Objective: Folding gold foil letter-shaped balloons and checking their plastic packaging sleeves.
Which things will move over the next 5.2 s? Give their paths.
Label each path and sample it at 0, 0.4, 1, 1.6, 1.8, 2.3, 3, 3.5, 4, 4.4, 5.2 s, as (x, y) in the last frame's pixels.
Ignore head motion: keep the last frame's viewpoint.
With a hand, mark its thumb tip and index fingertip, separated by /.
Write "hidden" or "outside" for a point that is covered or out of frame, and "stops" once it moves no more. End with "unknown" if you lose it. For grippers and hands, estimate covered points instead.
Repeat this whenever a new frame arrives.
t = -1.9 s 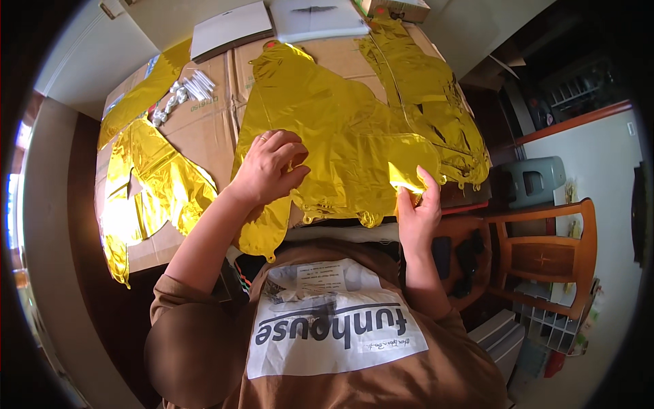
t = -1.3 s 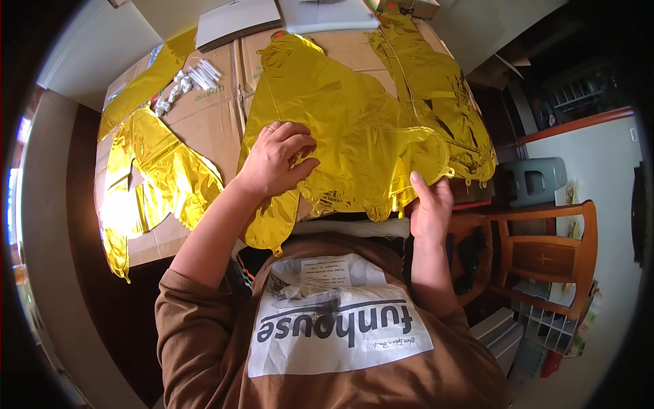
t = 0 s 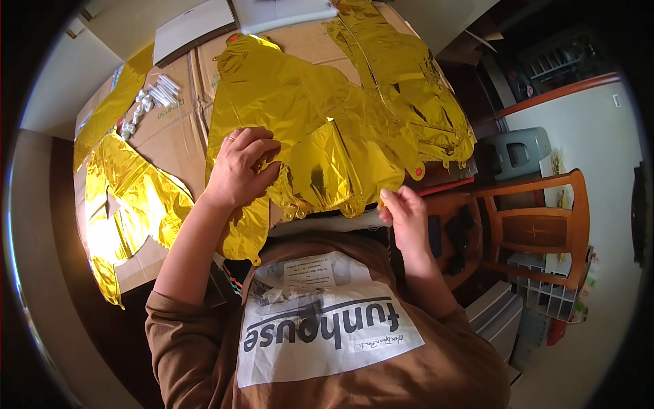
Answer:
gold foil letter balloon: (307, 133) (300, 130) (297, 130) (296, 129) (297, 128) (298, 128) (297, 116) stops
left hand: (274, 165)/(275, 145) (270, 163)/(276, 143) (274, 163)/(276, 144) (270, 163)/(276, 143) (272, 161)/(276, 144) (273, 152)/(274, 141) (317, 157)/(327, 131) (319, 158)/(323, 127) (314, 152)/(319, 123) (317, 152)/(322, 126) (319, 157)/(323, 123)
right hand: (381, 192)/(383, 198) (345, 212)/(344, 190) (331, 229)/(338, 164) (351, 181)/(340, 159) (348, 185)/(337, 156) (346, 186)/(337, 156) (344, 187)/(335, 158) (345, 187)/(334, 156) (347, 187)/(338, 154) stops

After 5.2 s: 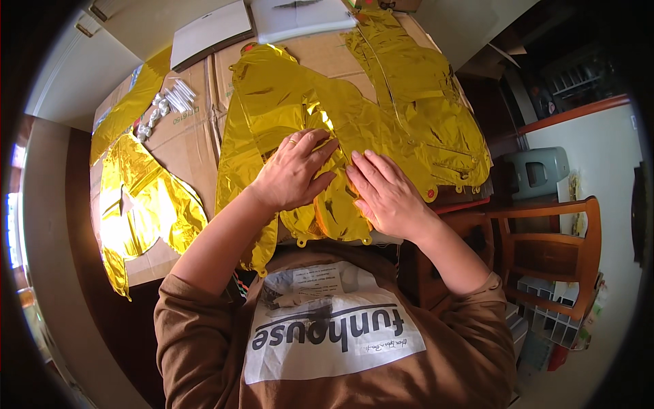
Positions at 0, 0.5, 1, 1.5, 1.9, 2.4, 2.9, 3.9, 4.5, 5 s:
gold foil letter balloon: (307, 131) (308, 131) (308, 131) (309, 132) (308, 132) (310, 133) (294, 136) (295, 131) (292, 130) (290, 129)
right hand: (359, 202)/(352, 169) (362, 202)/(350, 169) (362, 203)/(348, 171) (360, 201)/(349, 168) (360, 202)/(350, 172) (379, 216)/(367, 200) (374, 220)/(367, 211) (374, 109)/(375, 95) (348, 88)/(351, 79) (340, 91)/(329, 81)

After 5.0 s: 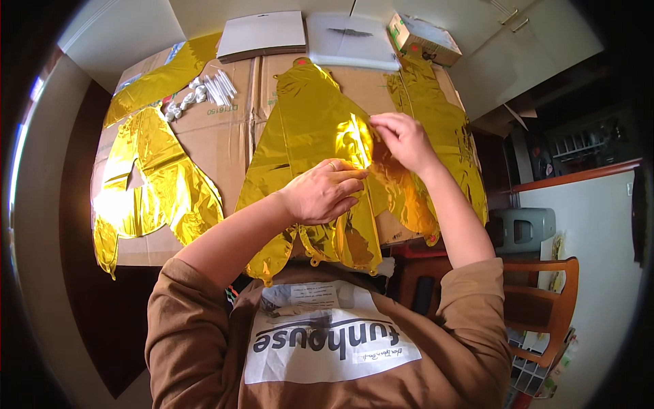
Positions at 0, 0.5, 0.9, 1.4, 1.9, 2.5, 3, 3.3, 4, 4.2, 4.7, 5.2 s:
gold foil letter balloon: (321, 153) (317, 154) (322, 173) (325, 174) (322, 172) (313, 178) stops
left hand: (351, 202)/(362, 185) (351, 202)/(362, 186) (340, 140)/(349, 131) (338, 137)/(347, 127) (340, 135)/(347, 126) (336, 125)/(346, 114) (260, 225)/(256, 198) stops
right hand: (374, 129)/(366, 118) (358, 158)/(351, 136) (357, 159)/(351, 138) (359, 160)/(355, 140) (368, 177)/(359, 162) (355, 168)/(352, 151) (356, 173)/(354, 154) (359, 182)/(358, 163) (366, 175)/(364, 158) (365, 175)/(363, 158) (355, 175)/(355, 158) (356, 176)/(356, 159)

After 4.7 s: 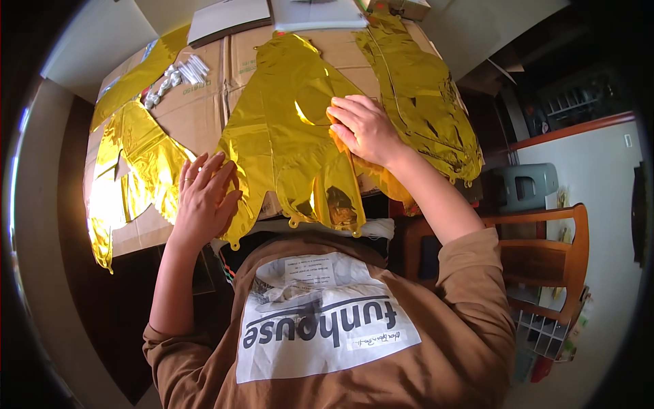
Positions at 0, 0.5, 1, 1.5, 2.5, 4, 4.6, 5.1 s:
gold foil letter balloon: (296, 137) (292, 137) (290, 136) (294, 135) (313, 131) (308, 132) (294, 136) (292, 136)
left hand: (232, 192)/(230, 162) (234, 192)/(230, 163) (234, 188)/(230, 160) (334, 168)/(328, 107) (331, 181)/(322, 118) (318, 163)/(309, 112) (250, 168)/(248, 139) (249, 170)/(246, 142)
right hand: (335, 127)/(333, 110) (336, 127)/(334, 111) (338, 128)/(333, 111) (336, 129)/(333, 112) (413, 194)/(405, 202) (337, 116)/(330, 100) stops

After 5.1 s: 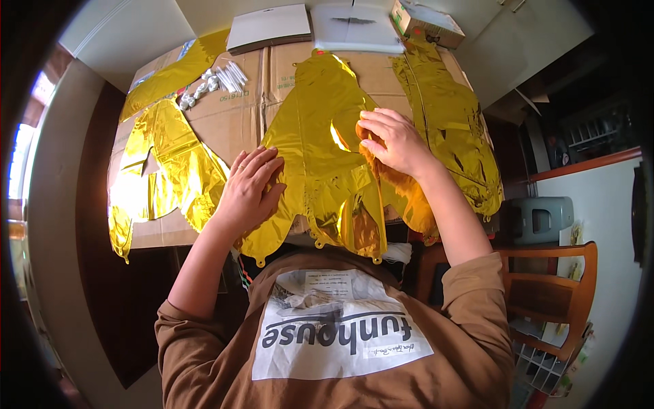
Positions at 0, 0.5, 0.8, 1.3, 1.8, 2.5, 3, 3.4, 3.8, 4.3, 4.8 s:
gold foil letter balloon: (325, 157) (327, 153) (330, 155) (345, 153) (346, 158) (329, 159) (329, 157) (329, 157) (325, 158) (332, 162) (333, 162)
left hand: (279, 186)/(280, 159) (344, 185)/(338, 145) (352, 193)/(352, 148) (353, 195)/(352, 151) (350, 193)/(350, 146) (328, 180)/(344, 141) (324, 182)/(347, 140) (330, 121)/(337, 108) (360, 132)/(366, 108) stops
right hand: (366, 142)/(363, 122) (366, 141)/(362, 122) (365, 140)/(361, 122) (458, 222)/(457, 230) (401, 217)/(403, 212) (373, 169)/(372, 146) (374, 171)/(371, 145) (370, 172)/(372, 147) (368, 172)/(369, 146) (383, 196)/(378, 170) (395, 227)/(388, 206)

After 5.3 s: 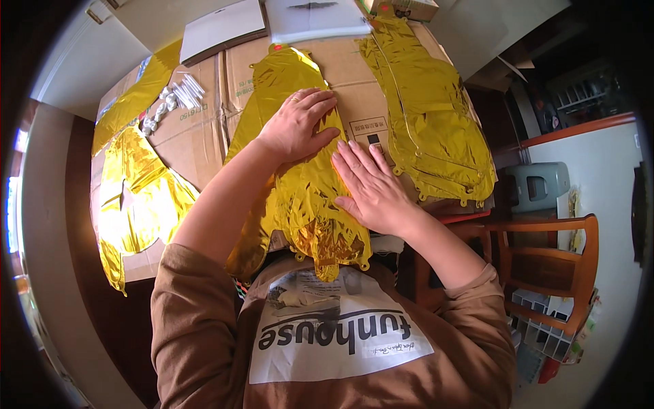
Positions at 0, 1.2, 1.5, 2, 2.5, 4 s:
gold foil letter balloon: (300, 166) (299, 165) (298, 165) (297, 166) (286, 175) (308, 166)
left hand: (333, 131)/(333, 98) (337, 128)/(335, 97) (339, 129)/(335, 96) (255, 129)/(250, 114) (240, 263)/(244, 258) (283, 177)/(274, 135)
right hand: (337, 200)/(337, 154) (334, 176)/(330, 154) (330, 174)/(330, 158) (330, 177)/(333, 166) (329, 175)/(333, 167) (338, 170)/(335, 166)

